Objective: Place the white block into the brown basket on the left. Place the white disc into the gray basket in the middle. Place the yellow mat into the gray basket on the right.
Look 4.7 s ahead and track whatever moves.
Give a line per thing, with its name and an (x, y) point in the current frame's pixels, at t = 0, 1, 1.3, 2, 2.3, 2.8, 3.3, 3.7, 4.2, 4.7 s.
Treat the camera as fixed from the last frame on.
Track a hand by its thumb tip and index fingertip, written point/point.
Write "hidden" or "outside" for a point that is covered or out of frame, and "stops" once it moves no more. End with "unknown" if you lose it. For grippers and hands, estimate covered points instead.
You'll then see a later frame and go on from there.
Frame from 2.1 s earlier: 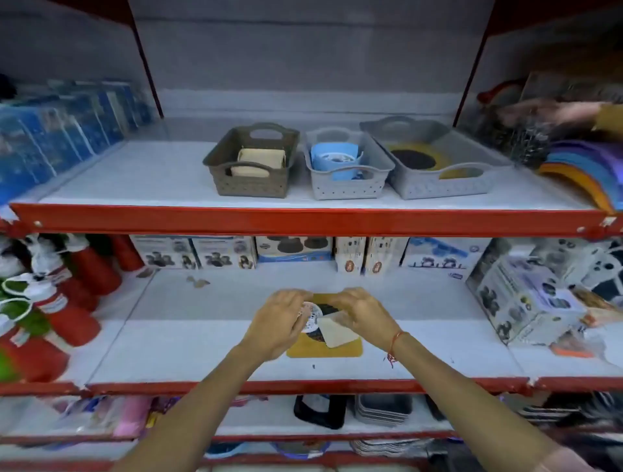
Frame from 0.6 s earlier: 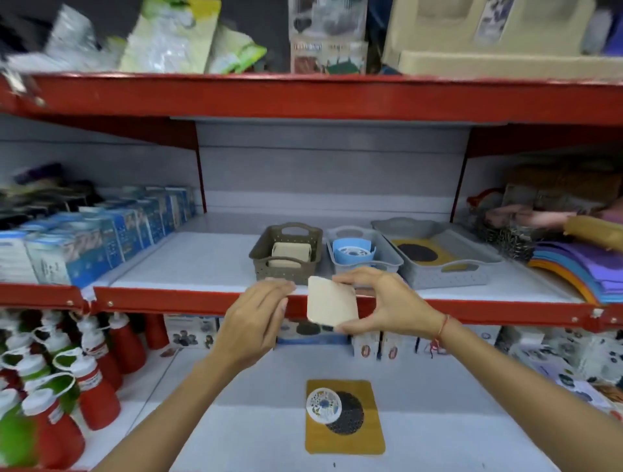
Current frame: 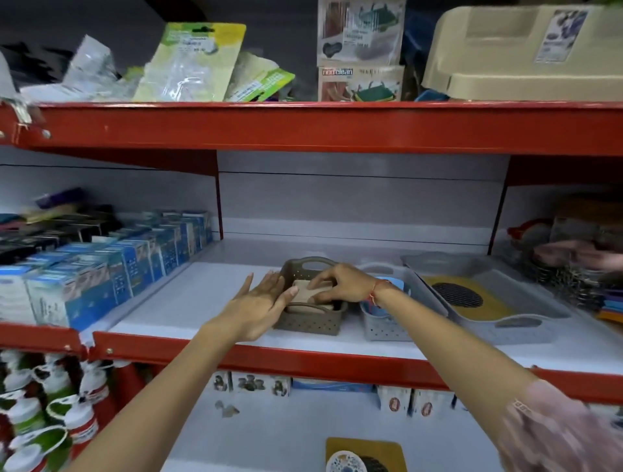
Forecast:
white perforated disc: (346, 465) (346, 465) outside outside (374, 461) (407, 317) (391, 303) (383, 296) stops
yellow mat with black mesh circle: (368, 464) (368, 464) (368, 464) (368, 464) (368, 464) (368, 464) (368, 464) (368, 464) (368, 464) outside
left hand: (294, 291)/(284, 276) (353, 459)/(351, 424) outside/(321, 452) outside/(327, 450) (344, 465)/(341, 423) (372, 335)/(368, 296) (381, 316)/(357, 305) (382, 310)/(360, 303) (388, 425)/(395, 409) outside
right hand: (310, 301)/(310, 289) (381, 453)/(379, 454) outside/(360, 449) outside/(360, 444) outside/(377, 433) (403, 350)/(416, 303) (378, 292)/(383, 295) (390, 279)/(391, 294) (429, 404)/(421, 420) outside

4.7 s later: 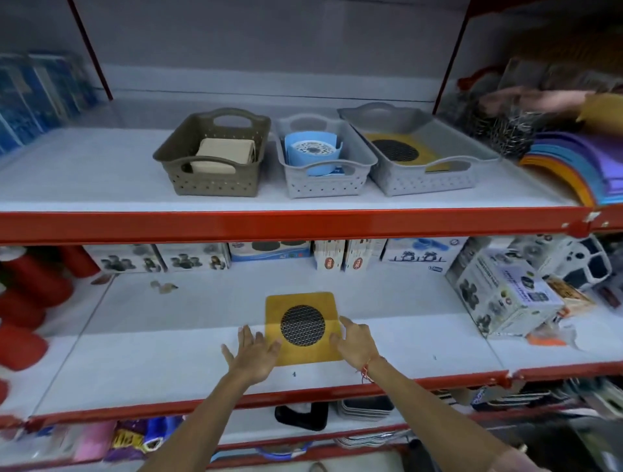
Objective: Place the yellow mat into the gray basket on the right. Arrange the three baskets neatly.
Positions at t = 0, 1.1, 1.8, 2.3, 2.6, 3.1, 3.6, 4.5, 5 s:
yellow mat with black mesh circle: (303, 327) (319, 310) (455, 103) (430, 134) (418, 144) (409, 141) (392, 144) stops
left hand: (278, 338)/(256, 332) (297, 314)/(270, 322) (443, 110)/(399, 143) (424, 136)/(403, 148) (387, 151)/(384, 151) (382, 144)/(384, 136) (341, 72)/(318, 104) (303, 4)/(280, 54) (211, 50)/(215, 110)
right hand: (333, 333)/(340, 319) (368, 326)/(360, 298) (517, 127)/(495, 111) (466, 138)/(459, 132) (444, 160)/(435, 157) (435, 158)/(433, 156) (401, 80)/(388, 82) (316, 37)/(326, 45) (247, 104)/(255, 118)

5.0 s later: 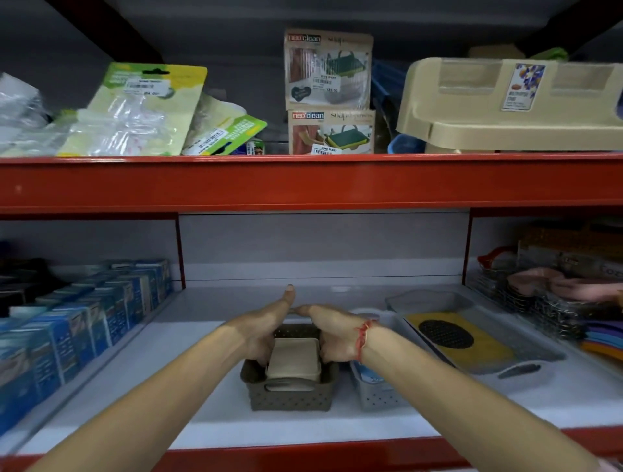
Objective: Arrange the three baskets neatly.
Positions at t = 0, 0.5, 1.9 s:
brown plastic basket: (291, 372) (288, 374) (308, 396)
left hand: (297, 286)/(288, 319) (307, 308)/(308, 307) (334, 421)/(352, 415)
right hand: (319, 317)/(320, 321) (316, 309)/(312, 309) (472, 343)/(473, 361)

